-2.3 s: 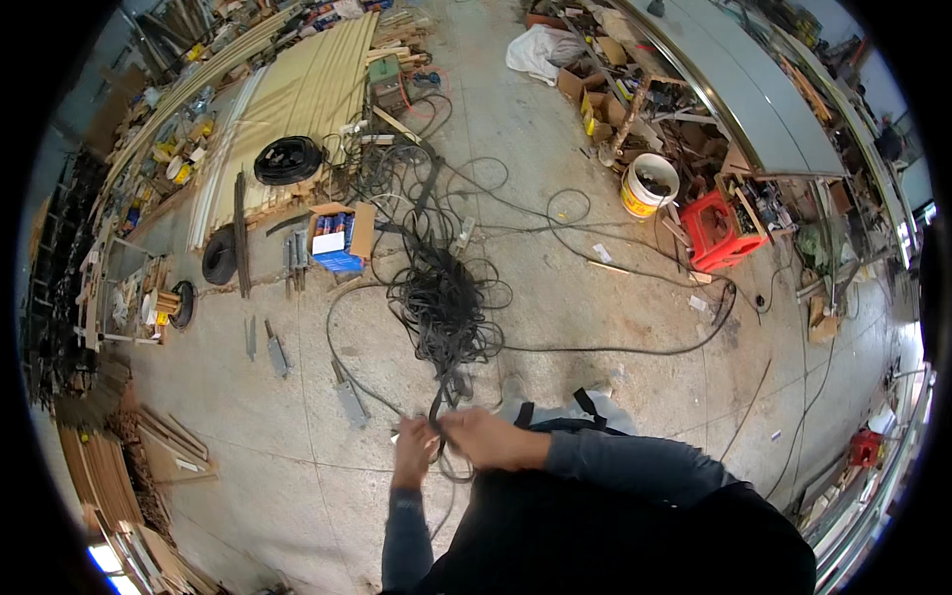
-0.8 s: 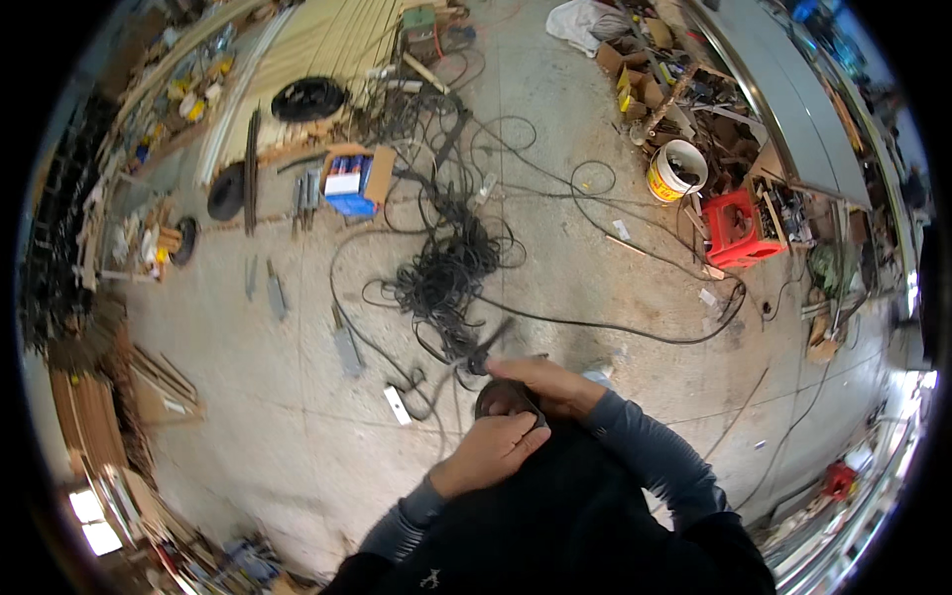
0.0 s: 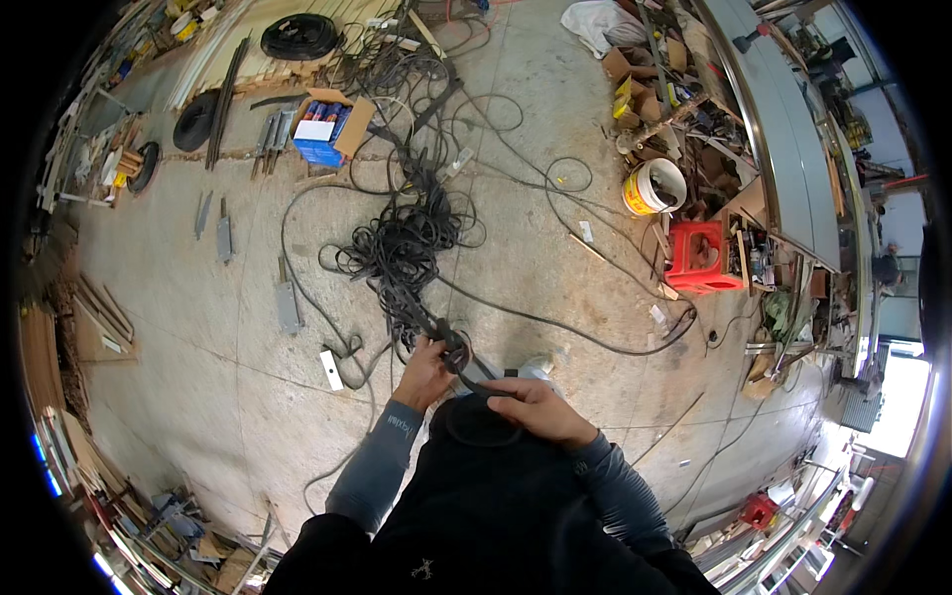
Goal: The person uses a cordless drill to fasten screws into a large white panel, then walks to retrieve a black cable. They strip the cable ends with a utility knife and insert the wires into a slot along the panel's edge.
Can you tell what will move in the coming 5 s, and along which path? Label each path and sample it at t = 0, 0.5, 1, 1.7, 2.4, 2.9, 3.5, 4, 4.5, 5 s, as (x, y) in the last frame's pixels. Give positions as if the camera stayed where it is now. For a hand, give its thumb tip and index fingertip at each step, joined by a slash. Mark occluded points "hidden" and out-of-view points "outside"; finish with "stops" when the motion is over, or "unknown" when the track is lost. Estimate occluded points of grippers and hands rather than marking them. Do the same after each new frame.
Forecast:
long black rubber strip (cable): (470, 382) (448, 370) (419, 375) (508, 367) (627, 366) (597, 449) (602, 473) (558, 503) (424, 574) (598, 516)
tangled bundle of black rubber strips: (402, 260) (404, 258) (403, 267) (430, 264) stops
left hand: (439, 335)/(447, 329) (393, 361)/(386, 345) (346, 358)/(357, 357) (347, 333)/(349, 325) (254, 253)/(255, 258) (525, 426)/(522, 398) (629, 474)/(637, 457) (543, 521)/(555, 507) (214, 584)/(183, 559) unknown
right hand: (493, 400)/(481, 384) (491, 371)/(485, 366) (457, 389)/(456, 382) (626, 397)/(612, 392) (733, 450)/(739, 445) (641, 456)/(649, 447) (592, 483)/(597, 470) (585, 541)/(594, 536) (537, 537)/(540, 527) (719, 586)/(724, 582)

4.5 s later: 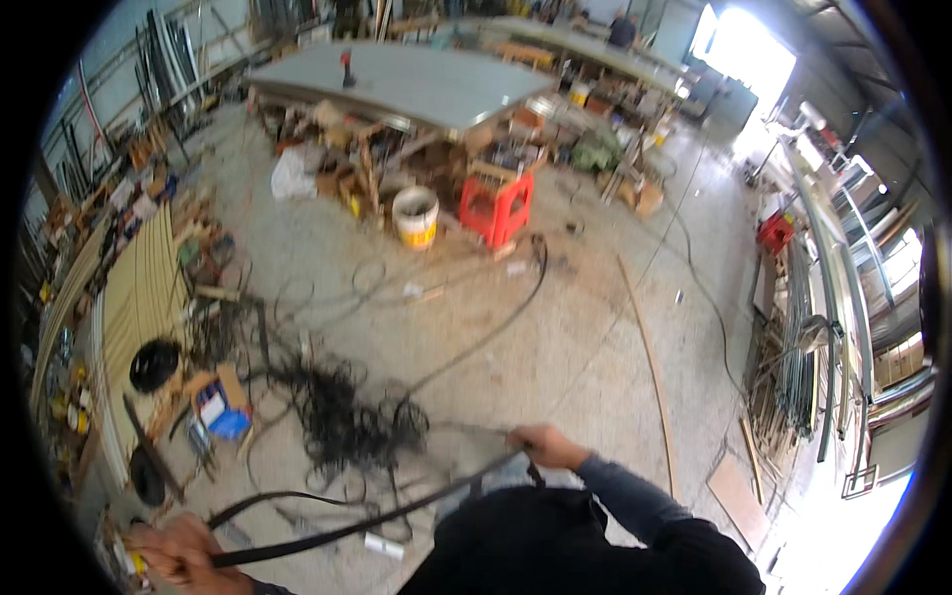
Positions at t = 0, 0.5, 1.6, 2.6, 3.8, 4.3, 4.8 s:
long black rubber strip (cable): (379, 519) (509, 380) (665, 341) (631, 214) (580, 106) (551, 86) (496, 70)
right hand: (527, 449)/(509, 441) (701, 267)/(699, 261) (711, 338)/(710, 333) (688, 218)/(688, 219) (583, 106)/(580, 104) (554, 83)/(550, 83) (507, 65)/(506, 69)

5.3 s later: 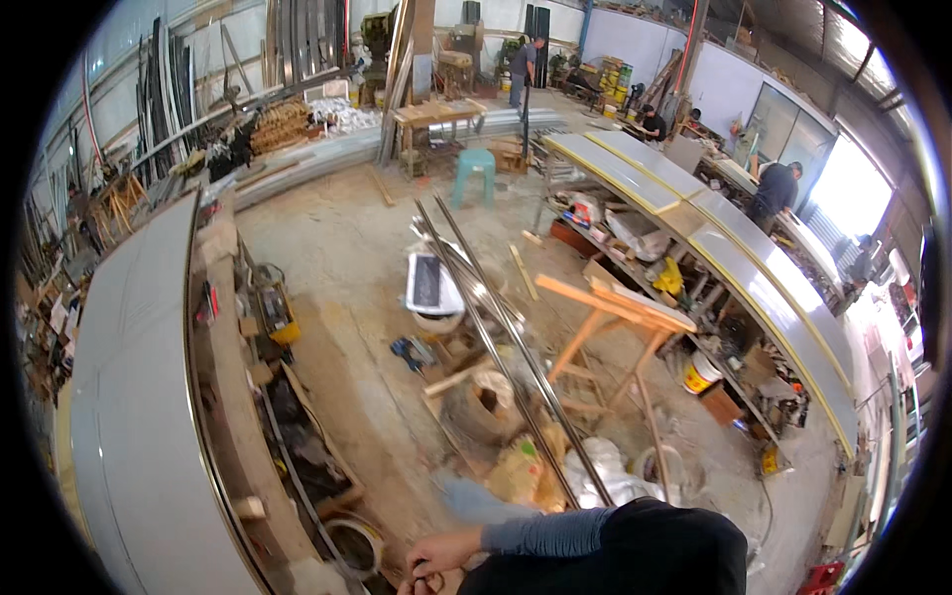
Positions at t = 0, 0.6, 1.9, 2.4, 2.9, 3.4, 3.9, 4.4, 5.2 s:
long black rubber strip (cable): (416, 571) (286, 407) (320, 362) (414, 363) outside outside outside outside outside
red and black utility knife: hidden hidden (215, 217) (233, 265) (269, 340) (349, 592) outside outside outside
left hand: (418, 582)/(424, 576) (288, 413)/(295, 418) (325, 335)/(340, 337) (402, 357)/(408, 357) (801, 539)/(768, 568) outside outside outside outside
right hand: (415, 575)/(419, 575) (277, 394)/(283, 397) (219, 212)/(211, 210) (230, 296)/(223, 296) (278, 340)/(280, 335) (357, 582)/(360, 591) outside outside outside

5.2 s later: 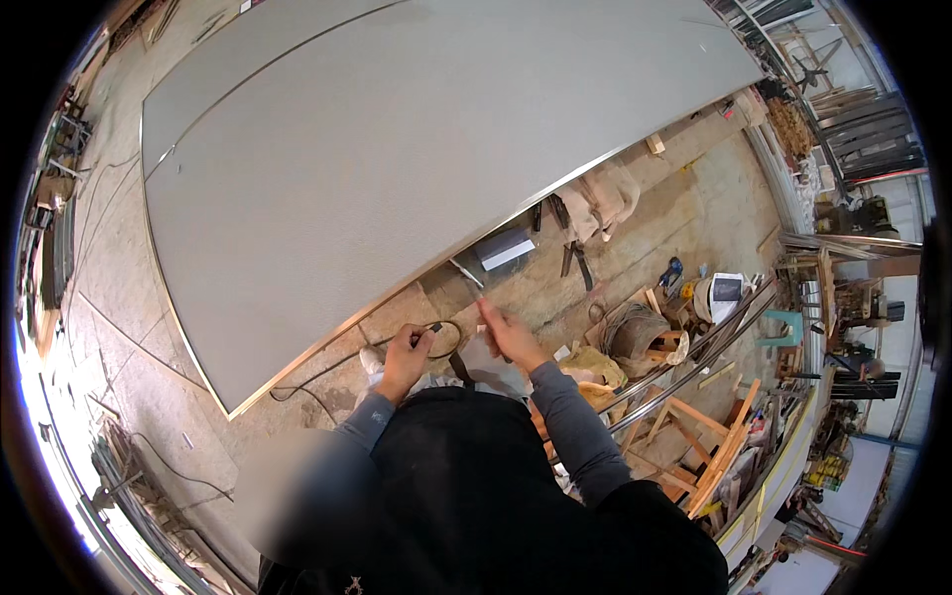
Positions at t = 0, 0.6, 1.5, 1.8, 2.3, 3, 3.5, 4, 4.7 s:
long black rubber strip (cable): (440, 327) (445, 316) (437, 322) (438, 314) (440, 317) (435, 318) (439, 319) (398, 332) (281, 410)
red and black utility knife: (485, 306) (467, 326) (466, 328) (466, 325) (467, 332) (458, 332) (455, 331) (464, 346) (338, 392)
left hand: (430, 335)/(425, 337) (436, 315)/(426, 325) (439, 317)/(429, 324) (432, 319)/(427, 326) (434, 316)/(429, 320) (432, 320)/(430, 316) (433, 319)/(431, 318) (413, 341)/(419, 342) (298, 457)/(291, 442)
right hand: (481, 310)/(480, 332) (468, 331)/(472, 335) (463, 332)/(475, 336) (464, 331)/(479, 331) (464, 340)/(479, 338) (454, 339)/(469, 336) (452, 340)/(468, 332) (446, 353)/(454, 352) (321, 414)/(330, 408)

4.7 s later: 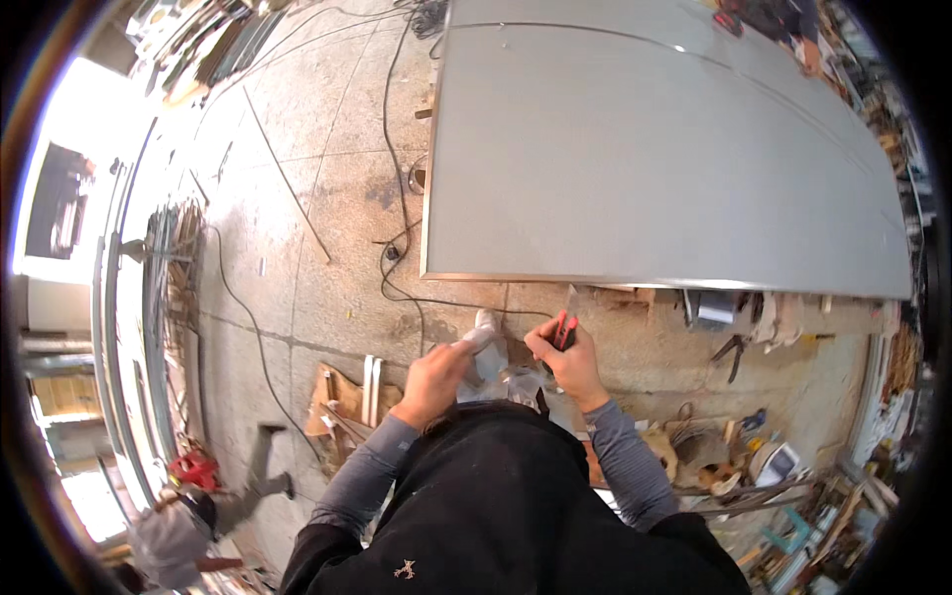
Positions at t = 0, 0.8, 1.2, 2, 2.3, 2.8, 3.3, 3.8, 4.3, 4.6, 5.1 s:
long black rubber strip (cable): (483, 309) (413, 320) (417, 295) (403, 313) (404, 315) (406, 318) (405, 305) (408, 297) (409, 298) (415, 303) (426, 317)
red and black utility knife: (565, 329) (436, 362) (422, 365) (425, 354) (428, 356) (427, 353) (423, 351) (421, 348) (422, 349) (424, 351) (429, 312)
left hand: (463, 361)/(468, 343) (391, 284)/(400, 274) (403, 253)/(412, 245) (401, 253)/(398, 251) (403, 252)/(401, 253) (404, 261)/(403, 261) (404, 250)/(401, 251) (405, 242)/(399, 243) (402, 246)/(395, 247) (411, 250)/(402, 249) (418, 256)/(408, 251)
right hand: (534, 338)/(543, 337) (424, 364)/(417, 362) (415, 364)/(407, 358) (419, 354)/(409, 350) (421, 355)/(411, 352) (421, 353)/(414, 347) (418, 349)/(408, 348) (417, 349)/(407, 345) (419, 349)/(409, 348) (422, 351)/(411, 347) (420, 323)/(422, 309)

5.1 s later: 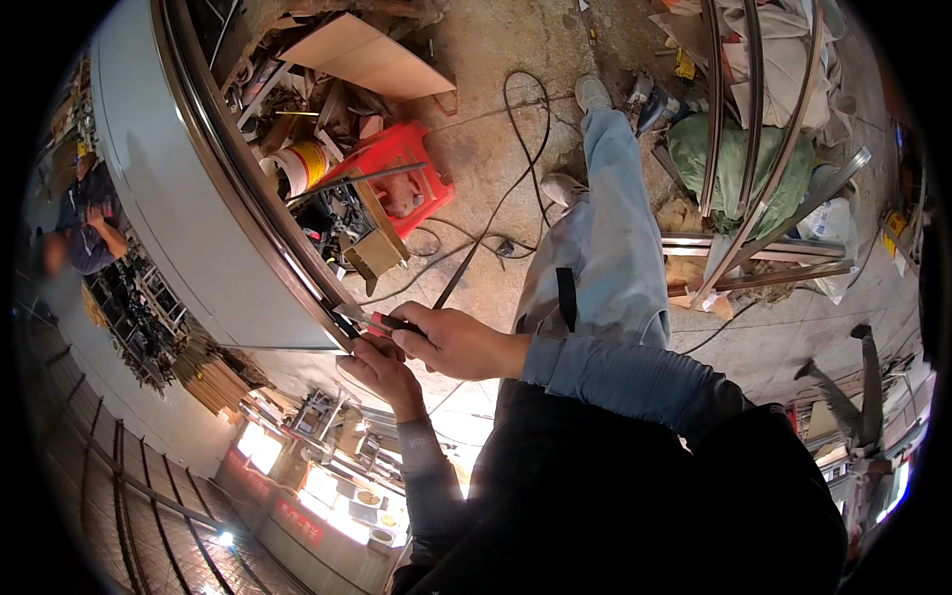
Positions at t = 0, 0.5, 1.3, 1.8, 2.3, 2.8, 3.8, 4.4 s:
long black rubber strip (cable): (454, 280) (455, 279) (434, 354) (409, 371) (430, 371) (384, 340) (449, 329) (408, 351)
red and black utility knife: (393, 323) (385, 323) (387, 327) (298, 214) (316, 226) (364, 297) (372, 300) (207, 59)
left hand: (354, 340)/(363, 345) (355, 338)/(356, 324) (464, 376)/(463, 374) (431, 401)/(426, 404) (397, 364)/(402, 363) (395, 354)/(396, 353) (494, 397)/(495, 399) (427, 387)/(421, 392)
right hand: (401, 340)/(401, 326) (397, 341)/(392, 318) (394, 344)/(392, 321) (300, 227)/(311, 206) (318, 250)/(310, 208) (373, 319)/(353, 277) (376, 322)/(367, 281) (207, 73)/(208, 66)

